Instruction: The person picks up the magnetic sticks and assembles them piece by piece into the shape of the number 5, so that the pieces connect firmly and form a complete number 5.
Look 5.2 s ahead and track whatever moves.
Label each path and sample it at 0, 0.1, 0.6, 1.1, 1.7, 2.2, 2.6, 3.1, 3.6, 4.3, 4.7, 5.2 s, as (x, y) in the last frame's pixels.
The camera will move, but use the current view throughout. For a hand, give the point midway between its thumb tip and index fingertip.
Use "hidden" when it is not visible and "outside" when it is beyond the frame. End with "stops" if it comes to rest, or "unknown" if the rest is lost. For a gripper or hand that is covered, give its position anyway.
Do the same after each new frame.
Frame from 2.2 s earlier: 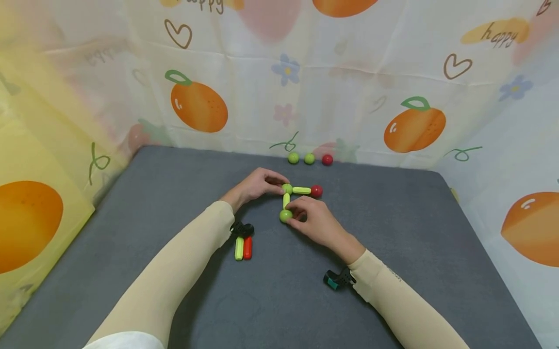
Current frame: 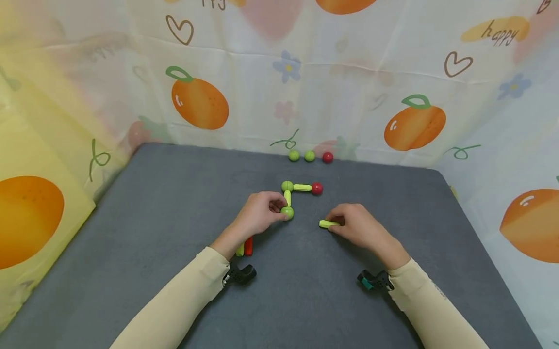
lime green magnetic stick: (328, 224) (328, 223) (319, 215) (311, 213) (303, 214) stops
right hand: (322, 225) (320, 224) (311, 215) (304, 214) (297, 215) (295, 214) (295, 215) (299, 185) (307, 155) (303, 160) (299, 163) (307, 161)

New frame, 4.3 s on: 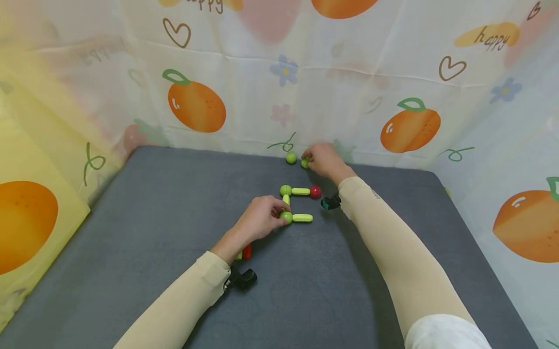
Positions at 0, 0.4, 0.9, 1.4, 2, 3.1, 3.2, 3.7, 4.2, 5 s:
green magnetic ball: (306, 163) (304, 166) (313, 162) (324, 181) (325, 205) (314, 215) stops
right hand: (300, 162) (296, 165) (304, 163) (316, 182) (316, 204) (305, 215) stops

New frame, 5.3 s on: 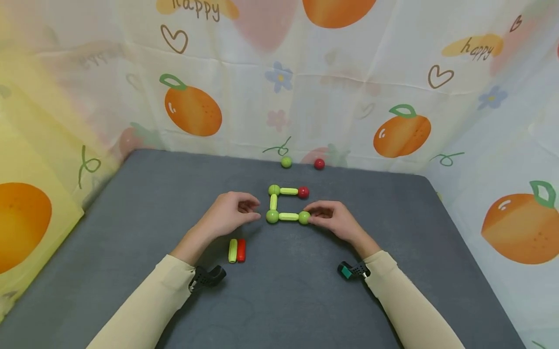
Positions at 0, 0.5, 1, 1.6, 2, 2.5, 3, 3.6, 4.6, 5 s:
lime green magnetic stick: (232, 250) (232, 250) (236, 250) (237, 249) (236, 248) (243, 242) (269, 243) (297, 240) (307, 236) (308, 234)
left hand: (254, 211) (232, 240) (232, 251) (231, 249) (231, 249) (238, 243) (264, 243) (292, 240) (301, 235) (303, 233)

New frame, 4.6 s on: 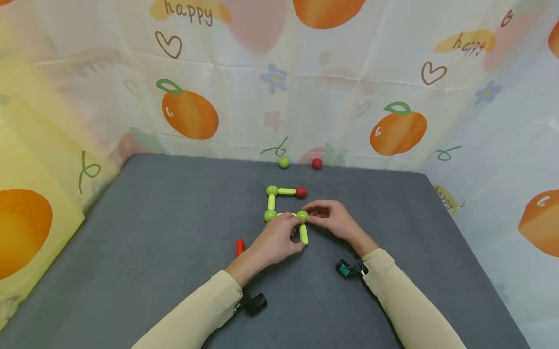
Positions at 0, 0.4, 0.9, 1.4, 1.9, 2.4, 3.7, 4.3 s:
left hand: (299, 235) (300, 232) (300, 231) (304, 239) (303, 237) (302, 237) (274, 178) (274, 166)

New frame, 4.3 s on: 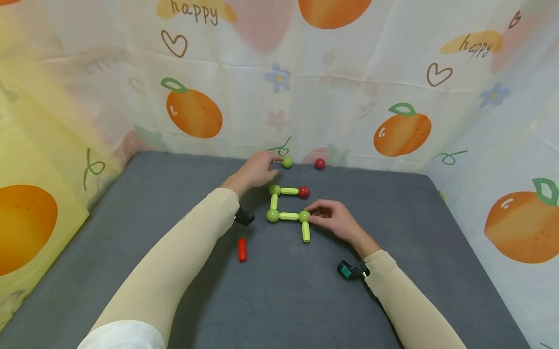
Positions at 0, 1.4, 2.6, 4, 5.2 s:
green magnetic ball: (286, 163) (279, 174) (283, 179) (298, 231) (305, 252)
left hand: (277, 166) (275, 171) (280, 182) (296, 232) (301, 252)

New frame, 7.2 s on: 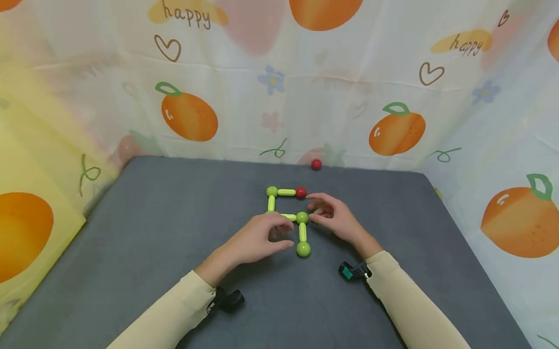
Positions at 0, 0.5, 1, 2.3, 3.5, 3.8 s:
red magnetic stick: (240, 251) (240, 251) (244, 252) (281, 248) (286, 248) (286, 248)
left hand: (287, 238) (242, 241) (241, 255) (279, 249) (284, 249) (284, 249)
right hand: (302, 207) (305, 233) (299, 248) stops

